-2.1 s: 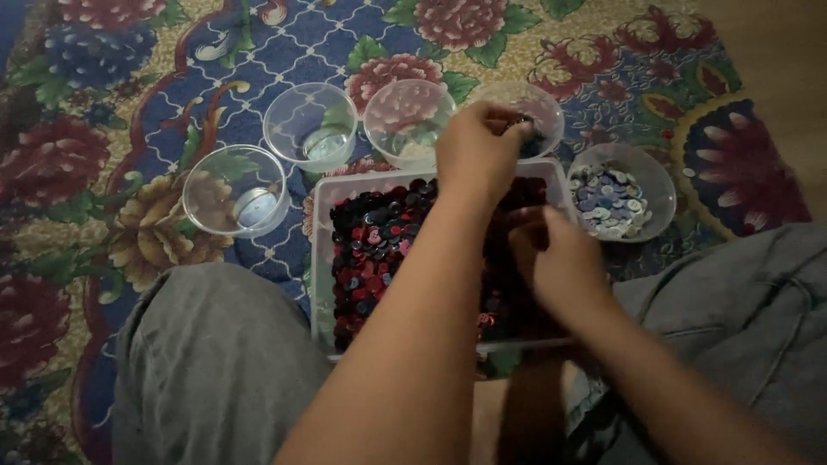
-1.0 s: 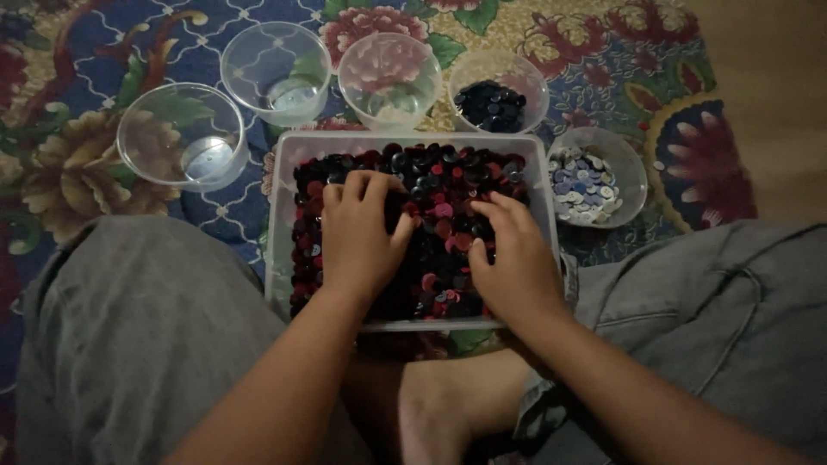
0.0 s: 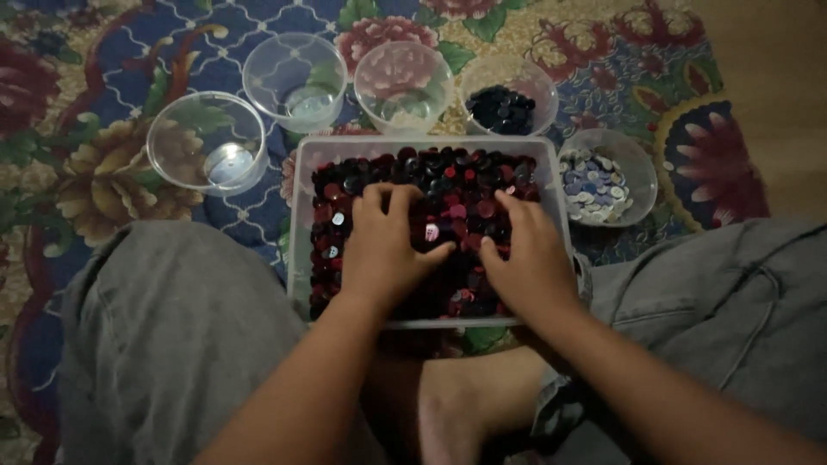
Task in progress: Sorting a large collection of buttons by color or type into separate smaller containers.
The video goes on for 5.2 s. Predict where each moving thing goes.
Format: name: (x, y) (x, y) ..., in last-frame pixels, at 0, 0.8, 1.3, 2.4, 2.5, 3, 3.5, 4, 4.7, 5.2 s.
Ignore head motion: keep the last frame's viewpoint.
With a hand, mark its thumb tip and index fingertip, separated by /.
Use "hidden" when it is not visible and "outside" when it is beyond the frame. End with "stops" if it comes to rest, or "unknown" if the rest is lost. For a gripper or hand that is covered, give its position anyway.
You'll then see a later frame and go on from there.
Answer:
left hand: (446, 251)/(416, 202) (430, 224)/(426, 209) (453, 206)/(443, 195) (414, 201)/(397, 172) (418, 197)/(400, 166) (435, 214)/(442, 183) (412, 219)/(409, 205) (462, 202)/(463, 188) (424, 192)/(417, 196) (441, 211)/(436, 199)
right hand: (490, 239)/(499, 192) (486, 248)/(476, 220) (489, 195)/(488, 177) (502, 211)/(503, 172) (493, 209)/(502, 160) (475, 231)/(453, 210) (492, 210)/(499, 193) (497, 169)/(500, 165) (483, 218)/(493, 199) (486, 205)/(491, 203)

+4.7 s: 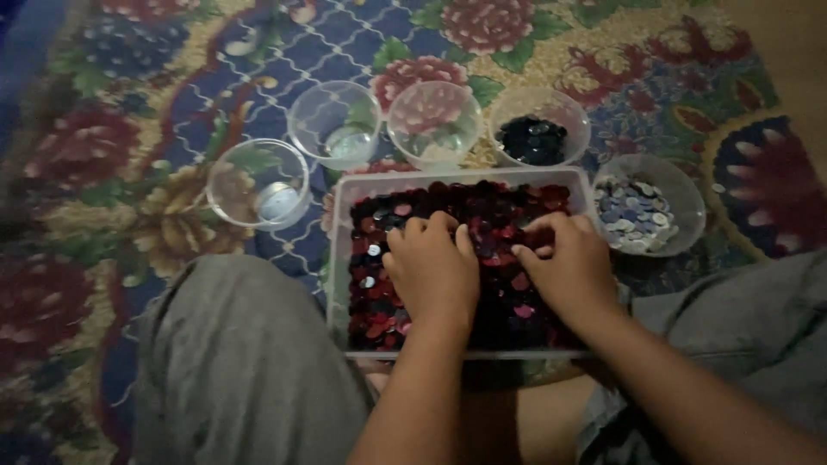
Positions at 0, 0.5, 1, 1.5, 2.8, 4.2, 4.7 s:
left hand: (461, 231)/(454, 234) (478, 249)/(473, 237) (484, 238)/(485, 236) (546, 146)/(531, 138) (484, 243)/(493, 239) (469, 194)/(473, 192) (466, 220)/(468, 214)
right hand: (522, 254)/(532, 234) (525, 241)/(530, 239) (534, 212)/(533, 206) (528, 242)/(532, 251) (536, 252)/(536, 244) (531, 231)/(550, 198) (492, 301)/(463, 283)

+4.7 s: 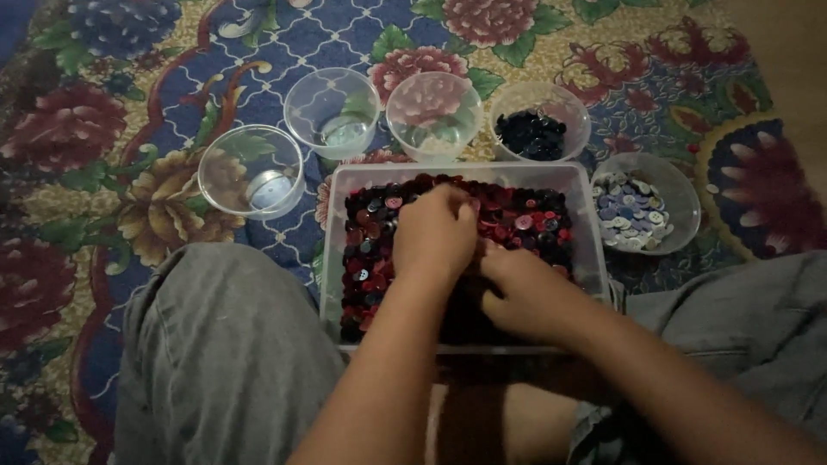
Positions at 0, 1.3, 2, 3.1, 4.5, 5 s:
left hand: (463, 212)/(464, 206) (487, 227)/(480, 227) (458, 202)/(455, 200) (535, 123)/(520, 127) (487, 238)/(485, 244) (515, 179)/(503, 178)
right hand: (486, 293)/(457, 275) (557, 143)/(556, 135) (515, 227)/(515, 223) (512, 237)/(519, 240) (560, 148)/(574, 137) (548, 219)/(545, 202)

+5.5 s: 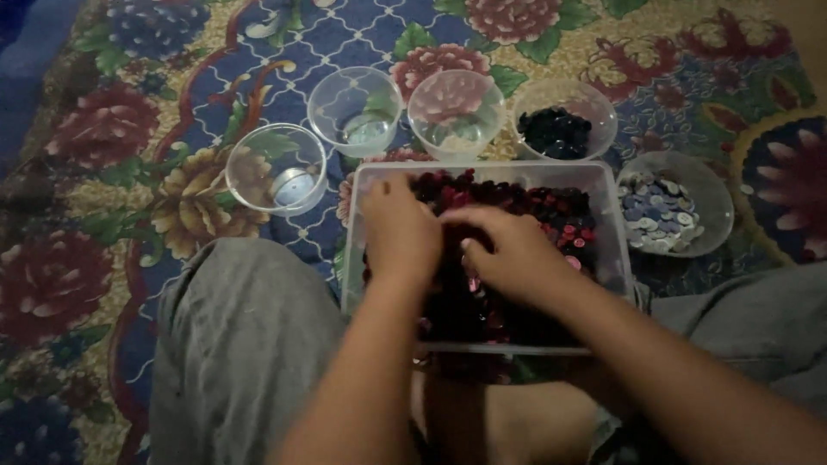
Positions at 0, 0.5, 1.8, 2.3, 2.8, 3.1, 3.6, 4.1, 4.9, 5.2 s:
handful of red and black buttons: hidden (493, 220) (490, 236) hidden hidden hidden hidden hidden hidden hidden
dark button: hidden hidden hidden hidden (495, 216) (529, 191) hidden hidden hidden hidden
dark button: hidden hidden hidden hidden hidden hidden hidden (470, 203) (507, 201) hidden
left hand: (415, 206)/(410, 186) (470, 220)/(435, 191) (515, 273)/(455, 225) (468, 232)/(459, 211) (474, 216)/(467, 200) (476, 217)/(468, 200) (469, 205)/(464, 200) (471, 211)/(463, 207) (505, 215)/(509, 207) (479, 200)/(484, 196)
right hand: (467, 250)/(448, 222) (524, 227)/(544, 192) (498, 277)/(517, 232) (540, 247)/(531, 226) (510, 227)/(506, 213) (537, 194)/(540, 189) (499, 224)/(491, 207) (510, 232)/(514, 224) (509, 206)/(516, 194) (559, 163)/(559, 152)

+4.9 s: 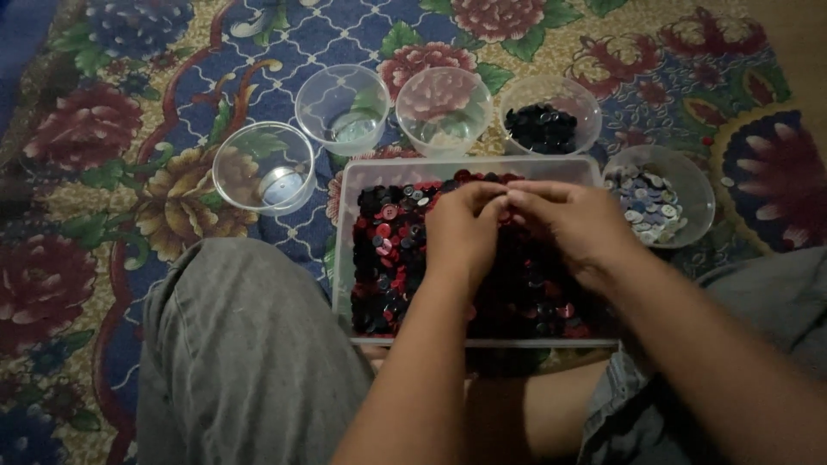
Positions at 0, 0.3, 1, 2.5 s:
left hand: (505, 203)/(509, 196) (479, 189)/(484, 185) (426, 223)/(435, 217) (511, 175)/(510, 186)
right hand: (509, 195)/(515, 183) (559, 151)/(558, 141) (535, 233)/(526, 215) (539, 195)/(539, 191)

